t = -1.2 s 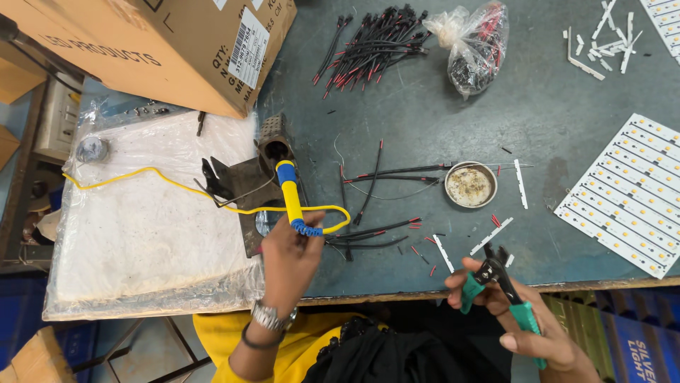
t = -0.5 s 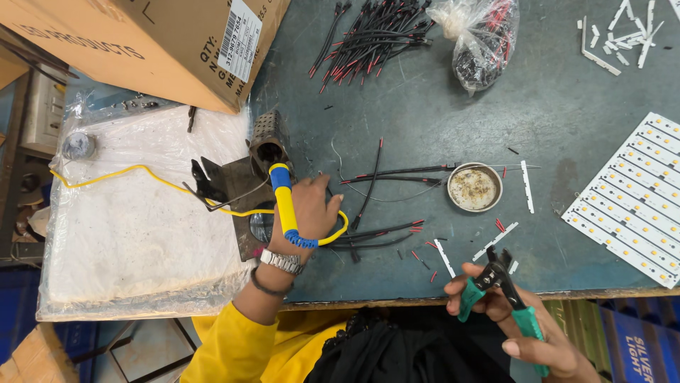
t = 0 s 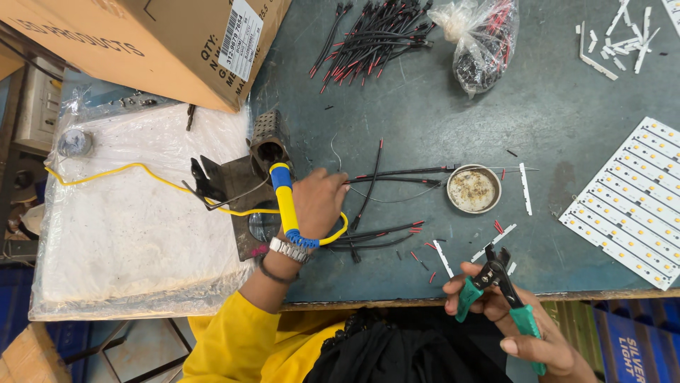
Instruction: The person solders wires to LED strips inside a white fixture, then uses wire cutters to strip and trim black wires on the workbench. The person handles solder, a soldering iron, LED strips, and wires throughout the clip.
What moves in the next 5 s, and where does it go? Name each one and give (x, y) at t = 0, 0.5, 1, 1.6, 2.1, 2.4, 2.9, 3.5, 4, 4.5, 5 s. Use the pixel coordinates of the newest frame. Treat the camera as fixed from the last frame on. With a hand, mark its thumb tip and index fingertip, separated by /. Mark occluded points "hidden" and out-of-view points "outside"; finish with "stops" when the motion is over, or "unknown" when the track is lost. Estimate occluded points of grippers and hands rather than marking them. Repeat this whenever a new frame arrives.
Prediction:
green-handled wire cutters: (499, 285) (499, 282) (497, 279) (474, 264) (461, 248) (445, 237) (437, 235) (437, 236) (439, 237) (459, 244) (491, 241)
short black connector wire with red tip: (395, 179) (391, 162) (379, 155) (371, 146) (382, 196) (386, 199) (394, 207) (394, 208) (393, 209) (391, 221) (378, 242)
left hand: (347, 186)/(344, 178) (334, 176)/(331, 178) (345, 157)/(343, 152) (380, 116)/(388, 106) (401, 206)/(406, 206) (405, 207)/(406, 208) (405, 209)/(406, 213) (405, 211)/(407, 212) (404, 212)/(406, 216) (401, 231)/(406, 229) (382, 249)/(387, 243)
right hand: (511, 347)/(464, 265) (509, 345)/(465, 261) (506, 339)/(466, 256) (481, 324)/(453, 245) (462, 310)/(443, 226) (451, 293)/(428, 217) (447, 293)/(423, 231) (444, 295)/(423, 225) (447, 294)/(424, 227) (457, 295)/(439, 222) (490, 301)/(469, 221)

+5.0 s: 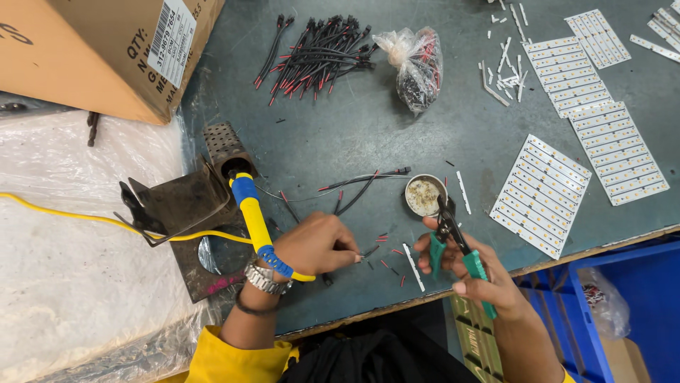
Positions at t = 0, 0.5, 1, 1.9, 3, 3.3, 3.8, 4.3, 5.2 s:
green-handled wire cutters: (452, 238) (458, 242) (458, 243) (445, 239) (403, 229) (400, 229) (459, 218) (477, 159) (418, 194)
short black connector wire with red tip: (356, 197) (356, 197) (358, 193) (359, 194) (349, 199) (346, 202) (348, 198) (334, 196) (334, 196)
left hand: (355, 259)/(356, 253) (325, 195)/(323, 193) (356, 193)/(351, 187) (365, 196)/(369, 185) (373, 198)/(373, 192) (373, 198)/(372, 193) (359, 194)/(356, 181) (280, 236)/(292, 210) (342, 359)/(343, 350)
right hand: (461, 290)/(428, 223) (468, 293)/(434, 227) (466, 299)/(434, 229) (454, 292)/(423, 225) (410, 276)/(385, 216) (407, 275)/(383, 214) (460, 269)/(439, 197) (468, 198)/(458, 130) (412, 236)/(406, 163)

